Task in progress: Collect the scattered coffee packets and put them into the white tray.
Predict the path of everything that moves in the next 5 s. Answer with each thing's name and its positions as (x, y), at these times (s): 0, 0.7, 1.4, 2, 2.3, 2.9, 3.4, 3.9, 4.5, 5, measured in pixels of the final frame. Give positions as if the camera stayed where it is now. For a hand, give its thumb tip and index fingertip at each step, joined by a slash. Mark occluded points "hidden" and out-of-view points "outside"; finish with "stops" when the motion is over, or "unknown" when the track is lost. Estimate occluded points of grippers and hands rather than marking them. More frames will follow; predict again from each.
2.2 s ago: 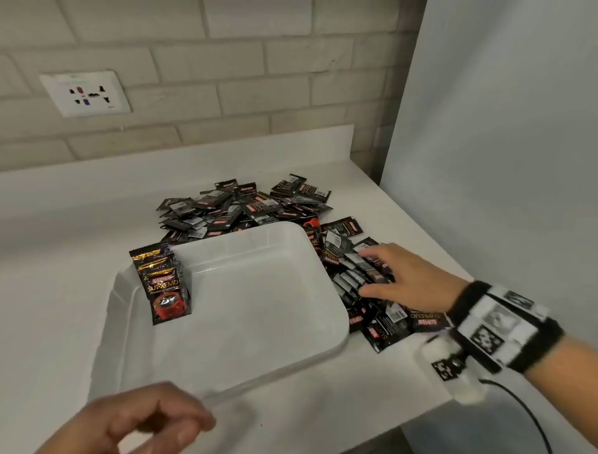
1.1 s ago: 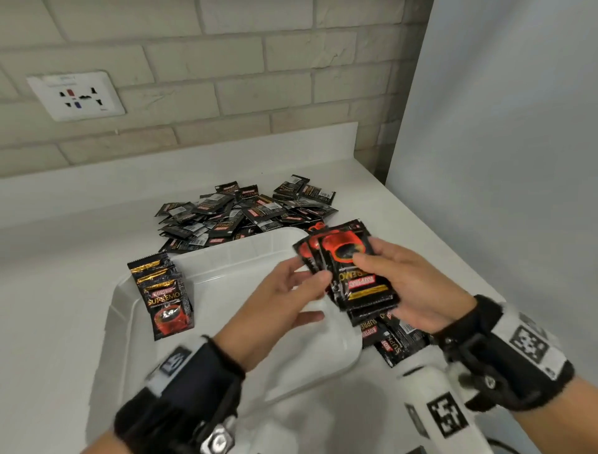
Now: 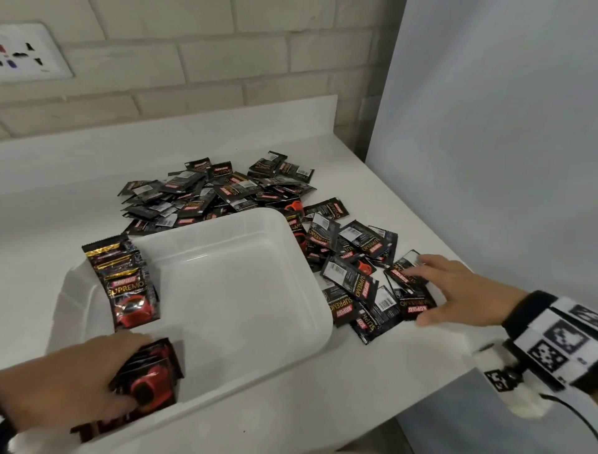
stack of black and red coffee packets: (145, 382) (160, 385) stops
bunch of black coffee packets: (409, 281) (414, 287) (421, 308) (290, 278) (236, 275) (237, 270) (225, 273) (225, 275) (220, 273) (197, 269)
handful of black coffee packets: hidden hidden (407, 252) (407, 252) (399, 257) (396, 227) (379, 240) (346, 225) (354, 197) (320, 195)
left hand: (142, 420)/(157, 360) (234, 374)/(265, 339) (269, 377)/(303, 304) (309, 267)/(304, 265) (258, 300)/(243, 252) (236, 289)/(245, 252) (230, 297)/(232, 256) (246, 282)/(231, 259) (238, 281)/(228, 258) (203, 282)/(207, 249)
right hand: (408, 317)/(396, 265) (416, 307)/(387, 259) (411, 326)/(407, 289) (314, 263)/(308, 225) (402, 258)/(395, 232) (387, 225)/(389, 231) (371, 247)/(377, 225) (335, 222)/(338, 225) (345, 191)/(349, 197) (311, 205)/(330, 193)

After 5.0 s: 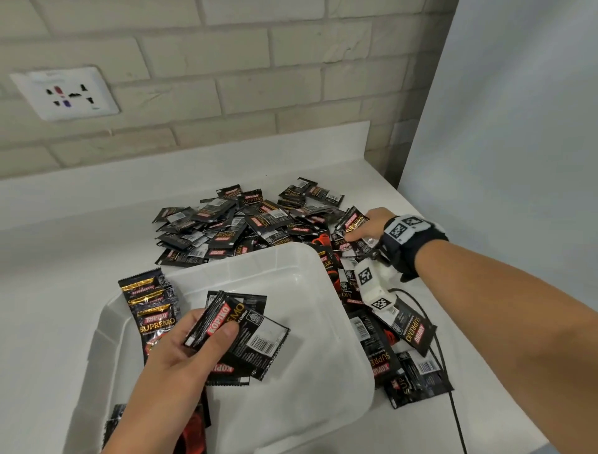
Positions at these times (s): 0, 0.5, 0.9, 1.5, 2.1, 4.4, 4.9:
bunch of black coffee packets: (237, 335) (254, 318) (257, 305) (125, 369) (187, 417) (237, 383) (237, 383)
handful of black coffee packets: (353, 227) (371, 207) (273, 292) (109, 392) (185, 429) hidden hidden
bunch of black coffee packets: hidden hidden hidden (398, 337) (398, 337) (379, 248) (303, 286)
left hand: (246, 359)/(245, 303) (260, 303)/(262, 293) (251, 309)/(284, 277) (147, 442)/(149, 348) outside/(215, 376) (267, 382)/(300, 360) (336, 304)/(321, 275)
right hand: (343, 237)/(362, 223) (362, 215)/(363, 190) (248, 296)/(263, 255) (400, 305)/(374, 263) (414, 348)/(395, 284) (372, 253)/(383, 231) (313, 268)/(297, 244)

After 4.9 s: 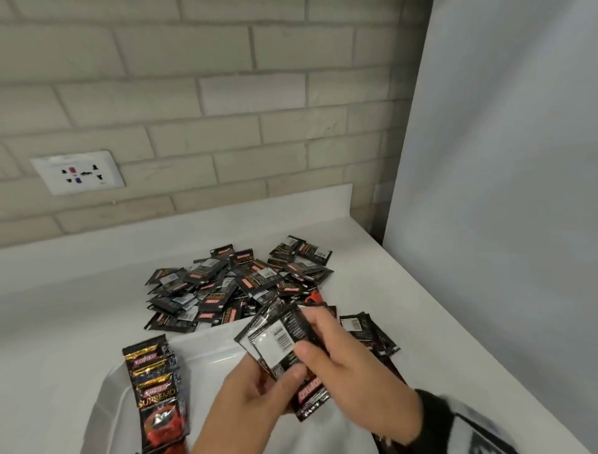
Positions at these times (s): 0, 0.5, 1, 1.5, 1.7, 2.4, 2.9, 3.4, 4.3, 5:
bunch of black coffee packets: (285, 354) (211, 385) (231, 382) (268, 360) (254, 373) (223, 404) (230, 406) (253, 336) (151, 386) outside
handful of black coffee packets: (360, 330) (359, 333) (374, 305) (277, 365) (258, 378) (222, 407) (230, 408) (253, 336) (150, 389) outside
handful of black coffee packets: hidden (377, 410) (377, 410) (374, 397) (373, 392) (368, 376) (389, 340) (263, 321) (157, 378) outside
left hand: (316, 373)/(302, 343) (247, 399)/(227, 370) (256, 383)/(229, 354) (271, 358)/(281, 340) (260, 374)/(265, 358) (227, 397)/(232, 363) (241, 391)/(241, 370) (250, 324)/(264, 300) (177, 374)/(173, 343) outside
right hand: (291, 338)/(277, 314) (350, 337)/(371, 301) (369, 296)/(370, 294) (274, 342)/(274, 306) (306, 343)/(289, 318) (359, 416)/(360, 374) (379, 349)/(375, 334) (259, 341)/(256, 312) (274, 372)/(275, 337) (377, 374)/(369, 359)

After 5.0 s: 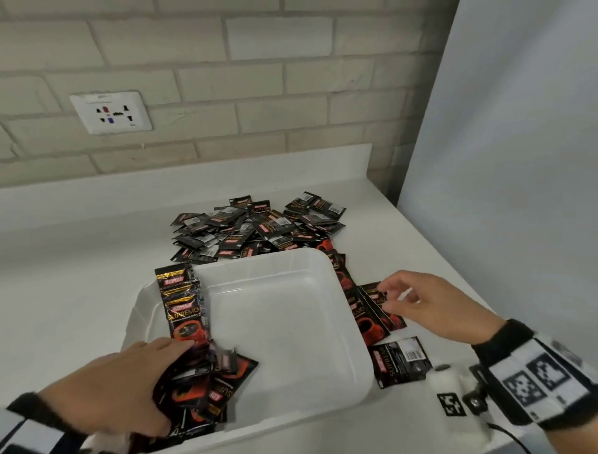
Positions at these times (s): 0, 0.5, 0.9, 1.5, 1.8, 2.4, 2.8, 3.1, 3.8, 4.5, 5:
bunch of black coffee packets: (194, 379) (215, 372) (215, 372) (215, 372) (215, 372) (215, 372) (215, 372) (215, 372) (215, 372) (215, 372) hidden
stack of black and red coffee packets: (374, 314) (366, 313) (371, 309) (322, 308) (290, 308) (268, 310) (252, 293) (236, 273) (274, 308) (306, 383) (296, 373)
few black coffee packets: (399, 361) (399, 361) (399, 361) (399, 361) (399, 361) (389, 324) (377, 316) (384, 278) (273, 308) (305, 381) (293, 375)
left hand: (185, 421)/(217, 353) (225, 359)/(229, 297) (276, 329)/(283, 287) (319, 302)/(326, 284) (284, 303)/(294, 285) (266, 303)/(276, 295) (246, 282)/(255, 274) (231, 255)/(238, 251) (274, 294)/(273, 265) (300, 389)/(306, 363) unknown
right hand: (378, 303)/(372, 290) (348, 322)/(363, 291) (361, 306)/(382, 302) (323, 309)/(322, 285) (373, 324)/(371, 309) (375, 337)/(386, 321) (361, 328)/(371, 302) (380, 268)/(381, 252) (293, 255)/(295, 216) (375, 272)/(369, 222) (340, 261)/(341, 247)

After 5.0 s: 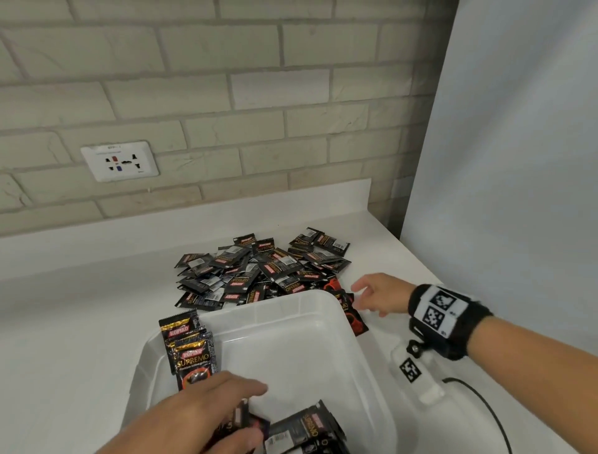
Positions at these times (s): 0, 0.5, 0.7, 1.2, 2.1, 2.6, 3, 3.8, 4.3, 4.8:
bunch of red-cup coffee packets: (341, 300) (332, 282) (339, 287) (344, 260) (267, 254) (288, 273) (270, 291) hidden hidden (222, 319)
handful of black coffee packets: hidden hidden hidden hidden hidden (321, 230) (321, 230) (308, 243) (351, 264) (374, 286)
right hand: (349, 303)/(349, 287) (327, 307)/(330, 281) (337, 307)/(333, 285) (355, 270)/(353, 251) (286, 282)/(290, 265) (278, 262)/(282, 251) (275, 241)/(283, 239) (286, 261)/(286, 241) (330, 282)/(328, 257) (359, 259)/(361, 263)

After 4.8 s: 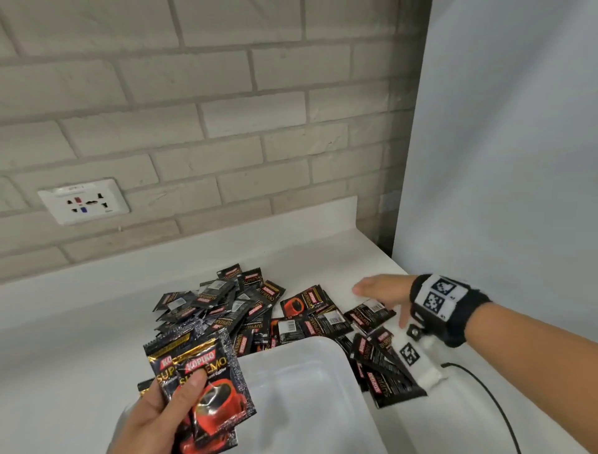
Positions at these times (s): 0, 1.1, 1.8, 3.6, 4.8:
bunch of red-cup coffee packets: (201, 386) hidden hidden (185, 433) hidden
handful of black coffee packets: (370, 316) (381, 311) (395, 301) hidden hidden
small stack of black coffee packets: (388, 379) (388, 379) (388, 379) (392, 378) (263, 402)
right hand: (352, 289)/(354, 291) (377, 313)/(376, 309) (392, 312)/(379, 287) (392, 377)/(379, 364) (339, 326)/(328, 315)

